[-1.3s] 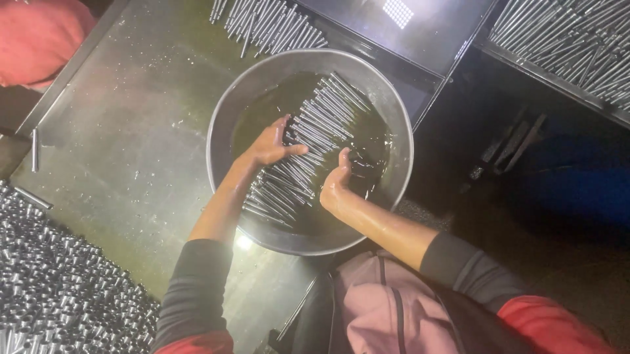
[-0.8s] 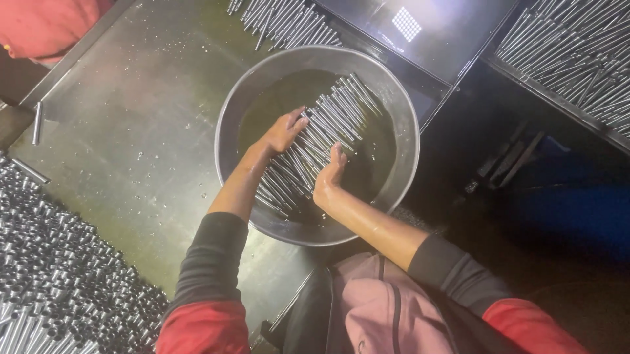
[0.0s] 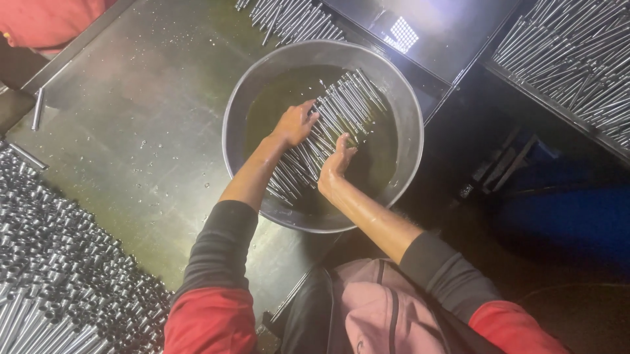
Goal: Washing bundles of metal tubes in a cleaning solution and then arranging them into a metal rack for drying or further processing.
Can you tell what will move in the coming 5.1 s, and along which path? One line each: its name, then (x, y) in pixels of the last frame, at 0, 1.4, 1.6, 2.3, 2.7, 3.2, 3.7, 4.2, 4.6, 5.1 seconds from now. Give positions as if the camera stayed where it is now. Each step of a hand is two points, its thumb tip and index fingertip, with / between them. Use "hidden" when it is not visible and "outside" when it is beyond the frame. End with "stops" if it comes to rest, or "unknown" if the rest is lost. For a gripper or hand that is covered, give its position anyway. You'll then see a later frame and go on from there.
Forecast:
bundle of shiny metal tubes: (335, 120) (319, 124) (322, 124) (332, 116) stops
left hand: (317, 112)/(315, 100) (292, 163)/(277, 135) (288, 155)/(278, 136) (269, 110)/(263, 112) (311, 114)/(302, 115) (333, 137)/(283, 153) (326, 132)/(285, 148) (303, 146)/(266, 159) (296, 160)/(274, 157) (290, 164)/(274, 154)
right hand: (358, 133)/(359, 151) (334, 164)/(336, 180) (328, 165)/(333, 180) (373, 154)/(370, 167) (349, 120)/(344, 113) (282, 84)/(284, 86) (284, 93)/(283, 100) (255, 125)/(260, 136) (266, 95)/(268, 98) (261, 134)/(261, 142)

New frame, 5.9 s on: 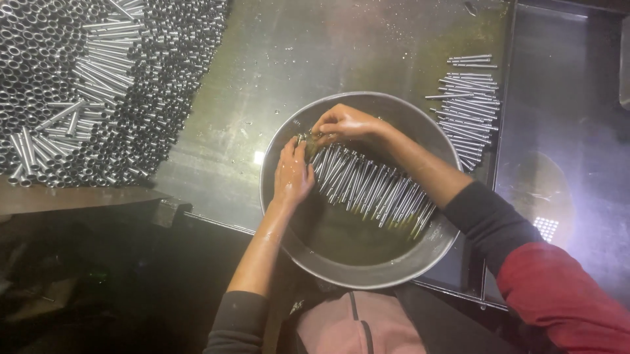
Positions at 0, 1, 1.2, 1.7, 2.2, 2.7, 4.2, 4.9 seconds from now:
left hand: (309, 168)/(303, 144) (356, 191)/(342, 158) (366, 202)/(353, 165) (372, 201)/(360, 165) (371, 209)/(365, 173) (394, 215)/(388, 179) (396, 215)/(371, 171) (324, 198)/(287, 168)
right hand: (321, 129)/(314, 134) (390, 137)/(384, 135) (381, 132)/(382, 137) (387, 148)/(379, 152) (364, 129)/(362, 137) (393, 142)/(389, 141) (427, 176)/(423, 175) (424, 208)/(454, 199)

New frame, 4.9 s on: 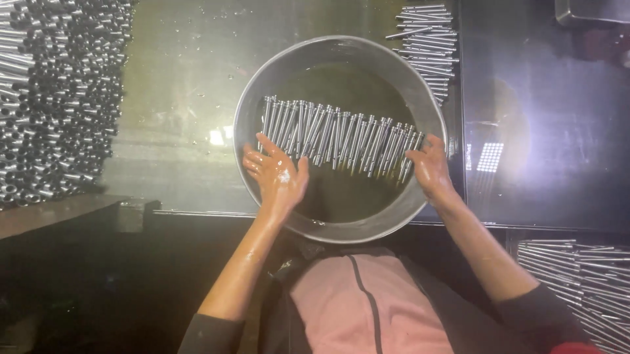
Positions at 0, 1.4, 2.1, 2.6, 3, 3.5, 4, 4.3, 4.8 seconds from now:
left hand: (304, 163)/(258, 138) (312, 188)/(298, 191) (304, 161)/(293, 153) (281, 198)/(284, 198) (261, 137)/(268, 136) (325, 188)/(316, 187) (346, 185)/(339, 184) (349, 193)/(345, 193) (392, 153)/(382, 149)
right hand: (406, 152)/(430, 138) (346, 191)/(346, 194) (345, 150)/(330, 149) (330, 173)/(323, 180) (306, 137)/(303, 133) (350, 182)/(349, 190) (380, 175)/(374, 167) (366, 196)/(363, 198) (412, 155)/(410, 154)

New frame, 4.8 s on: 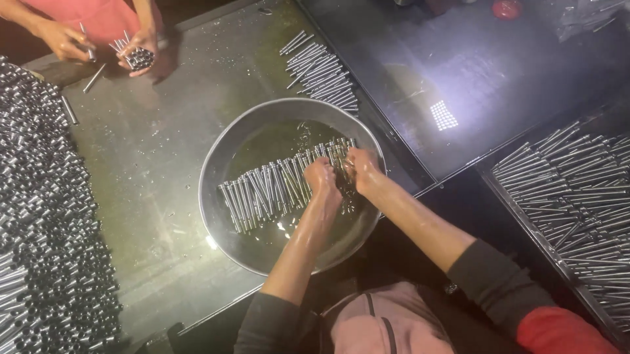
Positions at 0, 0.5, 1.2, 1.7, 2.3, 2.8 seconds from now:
bundle of shiny metal tubes: (307, 173) (307, 173) (308, 160) (322, 165) (316, 175) (318, 166)
left hand: (328, 161)/(320, 163) (312, 164)/(273, 168) (320, 159)/(283, 159) (325, 158)/(289, 156) (317, 166)/(284, 165) (311, 153)/(295, 159)
right hand: (350, 152)/(348, 152) (338, 159)/(351, 150) (318, 161)/(325, 164) (327, 160)/(330, 165) (325, 169)/(327, 173) (323, 159)/(329, 161)

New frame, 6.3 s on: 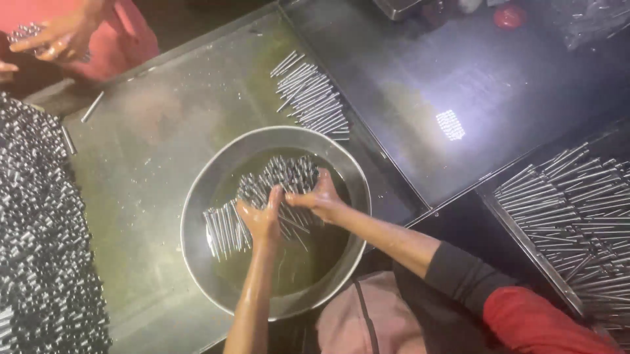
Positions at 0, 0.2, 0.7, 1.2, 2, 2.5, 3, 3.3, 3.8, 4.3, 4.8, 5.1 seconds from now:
bundle of shiny metal tubes: (280, 187) (261, 169) (275, 191) (183, 186) (433, 136) (466, 152) (458, 144) (456, 158) (467, 166) (460, 153) outside outside
left hand: (277, 192)/(251, 191) (265, 174)/(222, 167) (275, 201)/(252, 195) (199, 228)/(126, 175) (441, 152)/(417, 121) (481, 165)/(451, 137) (473, 169)/(441, 130) (470, 181)/(442, 142) (474, 186)/(455, 151) (459, 169)/(422, 143) outside outside
right hand: (290, 198)/(309, 159) (287, 174)/(300, 140) (284, 208)/(296, 181) (284, 203)/(288, 172) (438, 165)/(450, 135) (469, 161)/(479, 134) (458, 155)/(474, 135) (467, 170)/(468, 139) (482, 174)/(479, 142) (494, 161)/(502, 136) outside outside

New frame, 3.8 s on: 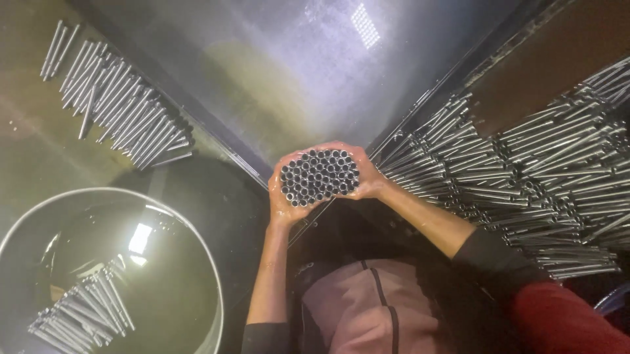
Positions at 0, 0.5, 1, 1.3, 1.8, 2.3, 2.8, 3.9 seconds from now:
bundle of shiny metal tubes: (319, 176) (314, 150) outside outside (628, 99) (616, 108) (608, 97) (608, 97)
left hand: (330, 200)/(300, 160) (321, 167)/(269, 144) outside outside outside/(619, 63) (596, 107)/(600, 66) (600, 83)/(604, 59) (574, 60)/(576, 54)
right hand: (330, 195)/(319, 150) (338, 179)/(346, 134) outside outside outside outside (627, 116)/outside (612, 145)/outside

